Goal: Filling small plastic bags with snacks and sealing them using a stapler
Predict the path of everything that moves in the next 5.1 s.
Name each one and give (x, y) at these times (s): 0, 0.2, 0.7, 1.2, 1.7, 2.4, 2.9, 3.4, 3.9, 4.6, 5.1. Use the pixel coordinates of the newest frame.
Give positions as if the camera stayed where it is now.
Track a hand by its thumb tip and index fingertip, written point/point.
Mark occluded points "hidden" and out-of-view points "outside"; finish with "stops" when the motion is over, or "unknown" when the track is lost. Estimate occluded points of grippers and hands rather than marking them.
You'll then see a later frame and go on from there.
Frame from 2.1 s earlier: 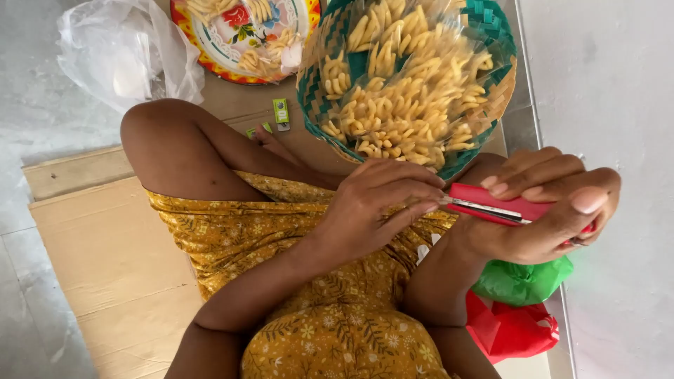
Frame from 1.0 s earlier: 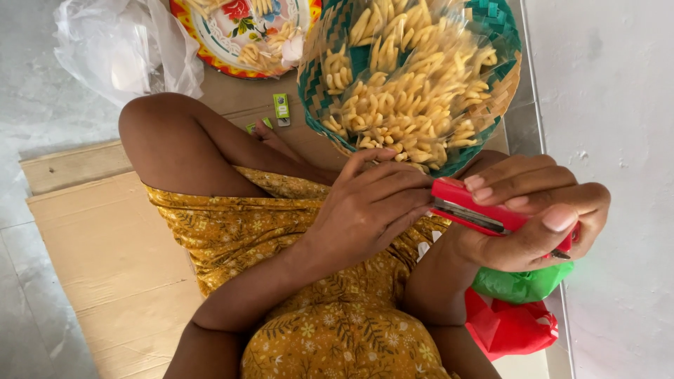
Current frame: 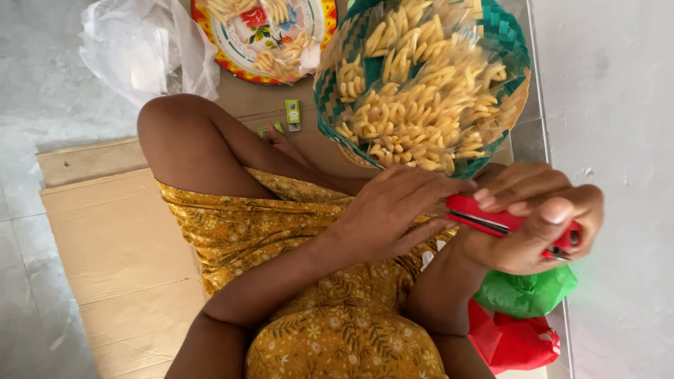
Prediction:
red stapler: (505, 221) (515, 217) (585, 237) (559, 216) (533, 199) (563, 218) (606, 238) (613, 250) (602, 244) (453, 184) (476, 193)
small clear snack bag: (434, 213) (439, 208) (205, 17) (266, 47) (272, 57) (276, 55) (257, 54) stops
small clear snack bag: hidden hidden hidden hidden hidden hidden hidden (349, 121) (333, 114) (389, 153) (412, 164)
left hand: (448, 225)/(467, 184) (434, 211)/(445, 196) (236, 11)/outside (263, 55)/(261, 34) (263, 69)/(266, 44) (268, 74)/(265, 42) (239, 17)/outside (337, 124)/(343, 126) (329, 102)/(331, 99) (397, 150)/(393, 137) (437, 173)/(439, 154)
right hand: (560, 210)/(551, 212) (596, 244)/(567, 212) (665, 280)/(635, 224) (612, 212)/(586, 198) (568, 192)/(592, 191) (609, 238)/(655, 237) outside/(654, 240) outside/(647, 254) (673, 296)/(651, 241) (417, 160)/(429, 156) (492, 141)/(492, 146)

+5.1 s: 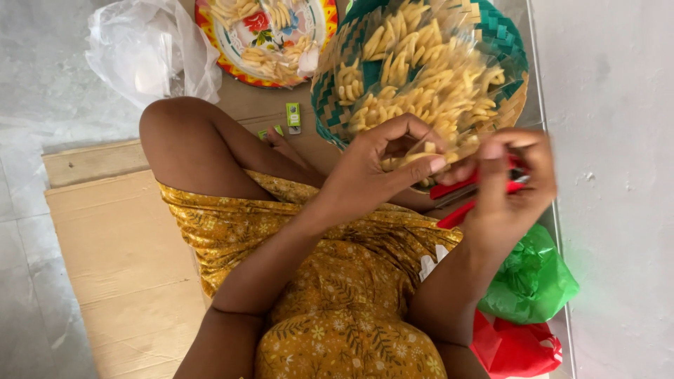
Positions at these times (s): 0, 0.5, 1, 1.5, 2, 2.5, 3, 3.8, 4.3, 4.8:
red stapler: (476, 189) (567, 180) (575, 200) (578, 224) (567, 221) (560, 220) (524, 213) (543, 206) (542, 208) (541, 212)
small clear snack bag: (413, 161) (427, 148) (422, 163) (448, 199) (451, 205) (452, 208) (449, 208) (454, 198) (472, 199) (463, 200)
left hand: (438, 169)/(439, 151) (417, 143)/(419, 133) (446, 171)/(445, 163) (469, 214)/(468, 202) (471, 212)/(470, 200) (474, 228)/(477, 182) (460, 209)/(475, 185) (456, 205)/(468, 194) (461, 206)/(466, 190) (462, 209)/(465, 193)
right hand: (492, 139)/(491, 144) (620, 168)/(590, 138) outside/(603, 182) outside/(611, 210) outside/(603, 217) (672, 277)/(600, 213) (609, 207)/(567, 201) (640, 211)/(593, 192) (618, 263)/(579, 209) (639, 261)/(585, 206)

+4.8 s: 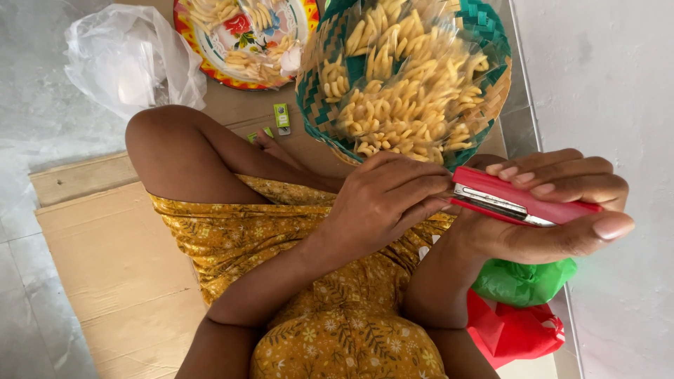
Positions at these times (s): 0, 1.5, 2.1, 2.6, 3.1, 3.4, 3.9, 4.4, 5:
red stapler: (518, 202) (517, 190) (571, 181) (539, 185) (535, 184) (533, 185) stops
small clear snack bag: (444, 195) (436, 186) (198, 16) (228, 37) (249, 51) (253, 51) (234, 44) (235, 59) (226, 48)
left hand: (445, 204)/(446, 187) (430, 197)/(441, 175) (179, 4)/(188, 16) (235, 46)/(229, 31) (250, 65)/(246, 50) (257, 68)/(253, 53) (232, 55)/(221, 37) (225, 73)/(221, 49) (223, 64)/(218, 30)
right hand: (614, 245)/(561, 193) (611, 220)/(566, 180) (649, 169)/(600, 168) (587, 167)/(558, 175) (582, 171)/(552, 177) (581, 172)/(551, 176) (579, 171)/(552, 176) (580, 172)/(554, 177) (575, 175)/(547, 179)

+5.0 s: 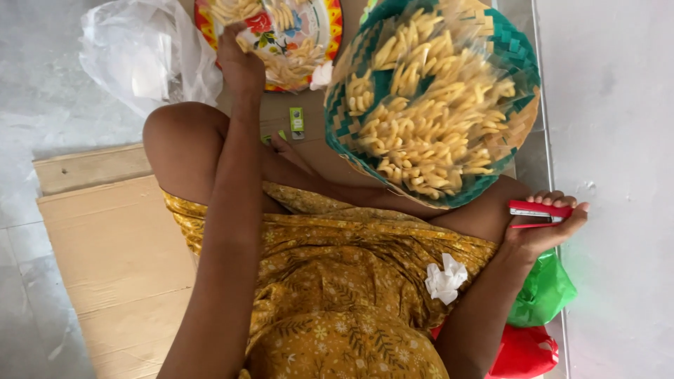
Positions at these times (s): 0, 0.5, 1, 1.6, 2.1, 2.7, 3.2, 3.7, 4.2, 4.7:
red stapler: (539, 214) (537, 217) (538, 223) (537, 222) (534, 219) (598, 276) (576, 268) (570, 269) (562, 268) (538, 249)
small clear snack bag: hidden hidden (485, 133) (477, 167) (433, 184) (439, 214) (449, 236) (446, 237) (453, 242) (461, 233)
left hand: (244, 60)/(243, 26) (322, 27)/(331, 33) (492, 183)/(494, 172) (472, 128)/(474, 136) (448, 191)/(451, 133) (460, 230)/(465, 219) (470, 248)/(473, 236) (472, 249)/(475, 239) (476, 260)/(499, 214) (464, 238)/(490, 210)
right hand: (588, 207)/(560, 208) (588, 208)/(564, 209) (588, 214)/(563, 218) (585, 214)/(561, 217) (582, 212)/(561, 214) outside/(626, 276) (607, 284)/(622, 245) (606, 276)/(596, 260) (670, 328)/(590, 267) (632, 271)/(581, 245)

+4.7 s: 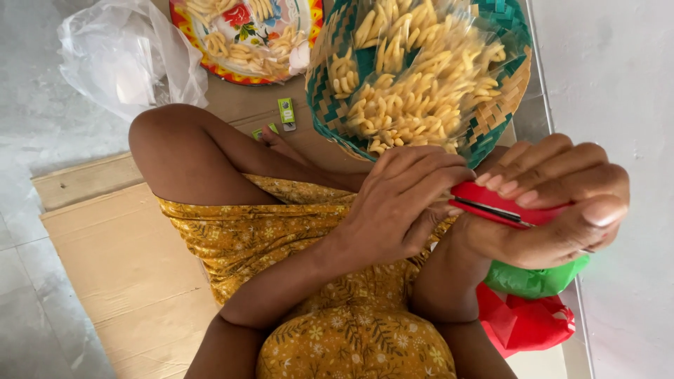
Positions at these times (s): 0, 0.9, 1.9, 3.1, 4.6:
red stapler: (511, 208) (573, 206) (542, 210) (567, 216) (537, 173)
small clear snack bag: (440, 204) (444, 186) (443, 202) (450, 193) (225, 18)
left hand: (445, 208)/(467, 176) (443, 196)/(449, 182) (460, 217)/(459, 183) (445, 204)/(455, 178) (226, 34)/(220, 11)
right hand: (605, 218)/(555, 198) (652, 265)/(613, 174) (645, 257)/(591, 202) (659, 272)/(600, 200) (585, 164)/(562, 162)

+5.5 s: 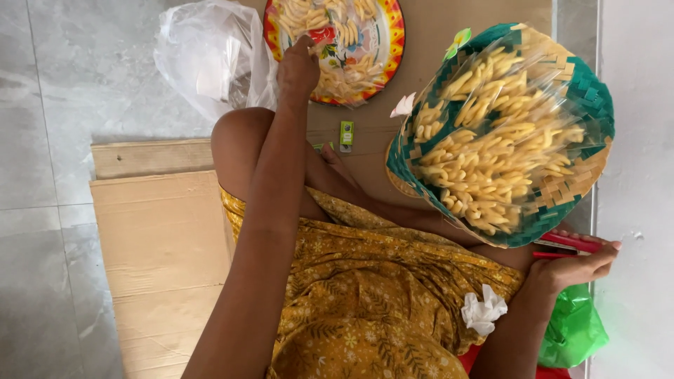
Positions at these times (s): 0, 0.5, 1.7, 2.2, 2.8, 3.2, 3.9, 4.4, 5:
small clear snack bag: (315, 48) (304, 49) (319, 59) hidden hidden hidden hidden (309, 52) (385, 57)
left hand: (311, 59)/(312, 46) (293, 56)/(297, 37) (320, 70)/(319, 35) (308, 69)/(317, 43) (322, 64)/(322, 29) (313, 56)/(317, 34) (297, 74)/(309, 48) (299, 67)/(314, 37) (498, 93)/(493, 99)
right hand: (612, 249)/(608, 234) (613, 250)/(600, 239) (615, 250)/(587, 242) (617, 250)/(587, 242) (618, 250)/(593, 242) (623, 249)/(603, 243) (616, 249)/(588, 241) (622, 253)/(596, 244) (626, 262)/(608, 252)

